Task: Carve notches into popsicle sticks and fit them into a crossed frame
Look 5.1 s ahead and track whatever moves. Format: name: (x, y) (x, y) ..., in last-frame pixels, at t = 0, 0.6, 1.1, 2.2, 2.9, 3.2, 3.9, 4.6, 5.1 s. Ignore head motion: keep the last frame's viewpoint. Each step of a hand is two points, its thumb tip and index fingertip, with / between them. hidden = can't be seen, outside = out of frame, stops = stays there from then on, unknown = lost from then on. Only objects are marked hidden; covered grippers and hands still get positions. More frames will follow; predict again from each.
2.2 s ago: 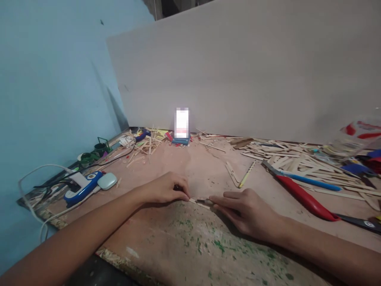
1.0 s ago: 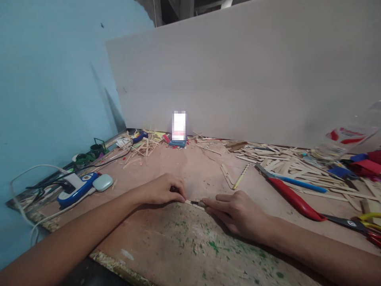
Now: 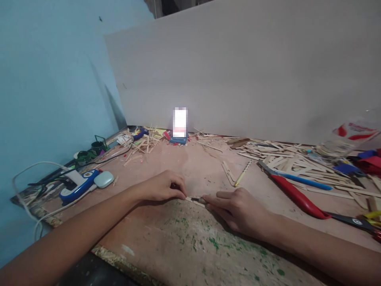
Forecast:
carving knife with wooden handle: (204, 202) (204, 201) (202, 199) (201, 200) hidden hidden (202, 211) (196, 208) (199, 210)
notched popsicle stick: (195, 201) (195, 202) (195, 200) (194, 200) (199, 211) (196, 213) (192, 212) stops

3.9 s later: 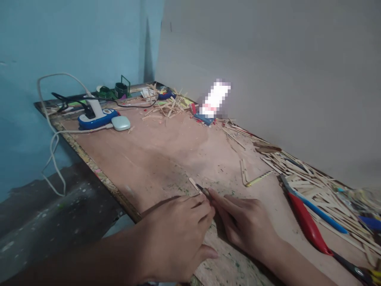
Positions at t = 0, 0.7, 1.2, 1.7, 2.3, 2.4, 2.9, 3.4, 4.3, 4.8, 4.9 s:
carving knife with wooden handle: (209, 195) (205, 190) (206, 192) (205, 190) (205, 191) (206, 190) (203, 189) (202, 187) (202, 187) (202, 188) (206, 188)
left hand: (223, 254)/(214, 212) (215, 244)/(209, 217) (215, 245)/(210, 212) (216, 250)/(206, 220) (216, 249)/(210, 214) (217, 250)/(210, 214) (217, 249)/(209, 215) (218, 251)/(209, 218) (216, 247)/(209, 213) (216, 247)/(209, 215) (215, 244)/(208, 215)
right hand: (212, 208)/(208, 195) (211, 201)/(205, 189) (212, 202)/(206, 190) (209, 201)/(204, 190) (207, 199)/(204, 190) (207, 199)/(204, 190) (206, 198)/(203, 189) (205, 196)/(202, 187) (208, 199)/(203, 190) (209, 199)/(204, 188) (212, 198)/(205, 187)

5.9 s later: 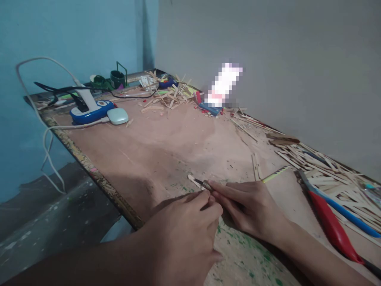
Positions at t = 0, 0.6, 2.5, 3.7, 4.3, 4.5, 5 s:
carving knife with wooden handle: (210, 188) (213, 183) (205, 176) (226, 169) (230, 176) (233, 175) (254, 176)
notched popsicle stick: (199, 184) (199, 185) (200, 186) (209, 186) (216, 174) (221, 173) (217, 180)
left hand: (224, 259)/(218, 218) (226, 254)/(217, 215) (204, 217)/(213, 210) unknown
right hand: (216, 198)/(209, 186) (219, 190)/(210, 180) (218, 195)/(204, 181) (232, 188)/(219, 174) (234, 192)/(223, 189) (238, 191)/(228, 191) (262, 196)/(249, 180)

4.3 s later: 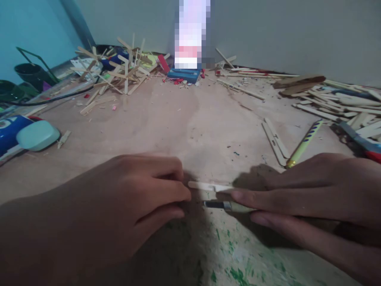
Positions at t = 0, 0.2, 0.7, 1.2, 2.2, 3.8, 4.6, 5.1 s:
carving knife with wooden handle: (241, 207) (246, 206) (256, 184) (354, 199) stops
notched popsicle stick: (213, 188) (221, 182) (217, 191) (241, 165) (226, 150) (205, 124) (212, 125) (211, 128)
notched popsicle stick: (273, 144) (273, 144) (273, 144) (273, 144) (266, 142) (249, 132) hidden hidden
notched popsicle stick: (277, 138) (277, 138) (277, 138) (277, 138) (277, 138) hidden (263, 138) (254, 133)
left hand: (180, 191)/(192, 203) (191, 186)/(197, 194) (194, 177)/(195, 189) (215, 176)/(203, 182) (218, 165)/(204, 166) (200, 148)/(192, 148) (203, 152)/(192, 155) (203, 150)/(194, 156)
right hand: (255, 216)/(233, 217) (263, 213)/(243, 220) (311, 201)/(276, 178) (356, 148)/(349, 113) (274, 148)/(277, 143) (237, 145)/(231, 137) (264, 136)/(270, 135) unknown

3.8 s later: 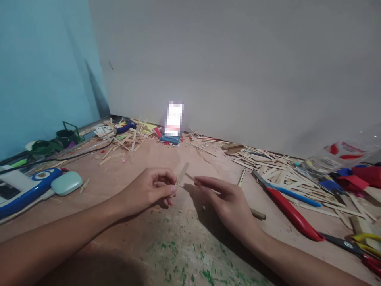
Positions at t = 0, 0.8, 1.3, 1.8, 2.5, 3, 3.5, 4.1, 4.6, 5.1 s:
notched popsicle stick: (181, 176) (184, 176) (184, 177) (179, 196) (181, 198) (181, 197) (184, 195) (183, 192) (179, 182) (179, 196)
notched popsicle stick: (195, 180) (190, 191) stops
notched popsicle stick: hidden (215, 181) (207, 178) (198, 176) (194, 177) (184, 187) (185, 189) (201, 185) (197, 174) (209, 179)
left hand: (180, 188)/(176, 188) (181, 190)/(176, 192) (181, 189)/(177, 193) (183, 197)/(177, 202) (184, 202)/(178, 208) (185, 200)/(180, 204) (186, 198)/(182, 204) (181, 189)/(177, 192) (175, 176)/(174, 177) (190, 179)/(187, 183)
right hand: (197, 185)/(196, 181) (215, 179)/(219, 178) unknown

